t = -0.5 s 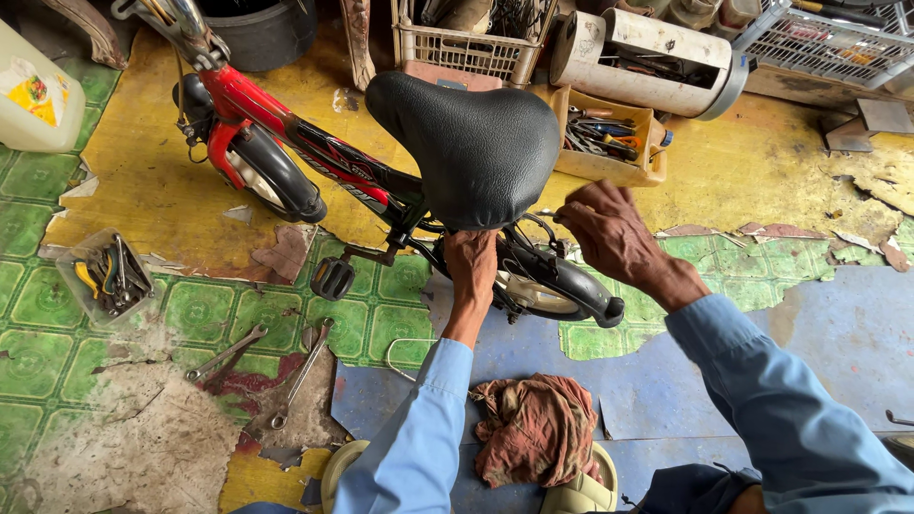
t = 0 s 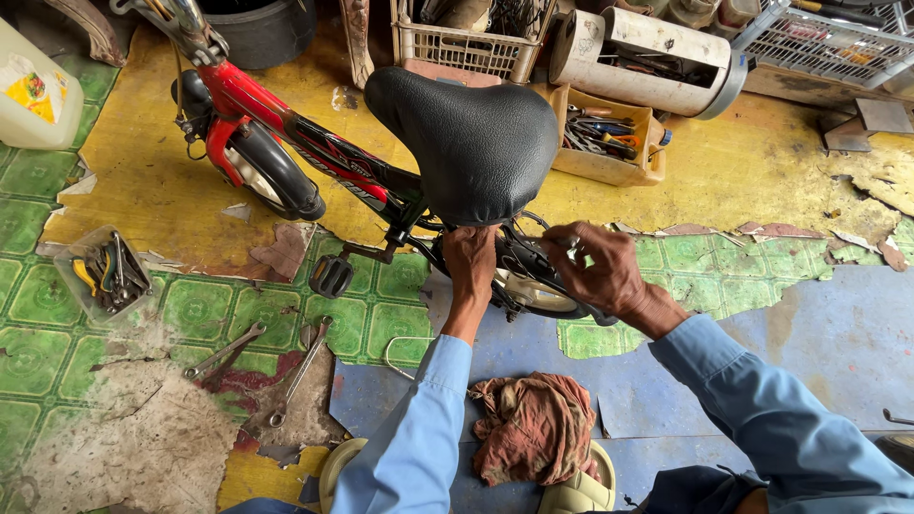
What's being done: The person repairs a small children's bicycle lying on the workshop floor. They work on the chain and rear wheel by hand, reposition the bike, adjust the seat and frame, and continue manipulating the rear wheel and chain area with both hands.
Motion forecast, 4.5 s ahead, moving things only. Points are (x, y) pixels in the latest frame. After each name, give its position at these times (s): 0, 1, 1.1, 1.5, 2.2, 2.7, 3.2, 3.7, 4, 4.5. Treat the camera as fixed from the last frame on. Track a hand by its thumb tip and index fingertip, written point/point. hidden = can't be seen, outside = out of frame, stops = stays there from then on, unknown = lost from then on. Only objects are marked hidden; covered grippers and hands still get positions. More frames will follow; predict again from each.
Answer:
small silver wrench: (534, 240) (518, 263) (515, 263) (526, 258) (532, 216) (539, 216) (512, 235) (502, 239) (502, 246) (541, 246)
right hand: (547, 248)/(549, 239) (531, 276)/(521, 258) (531, 278)/(520, 260) (550, 279)/(538, 262) (562, 233)/(540, 221) (551, 224)/(553, 222) (507, 242)/(519, 236) (514, 244)/(516, 237) (519, 248)/(513, 236) (555, 245)/(544, 237)

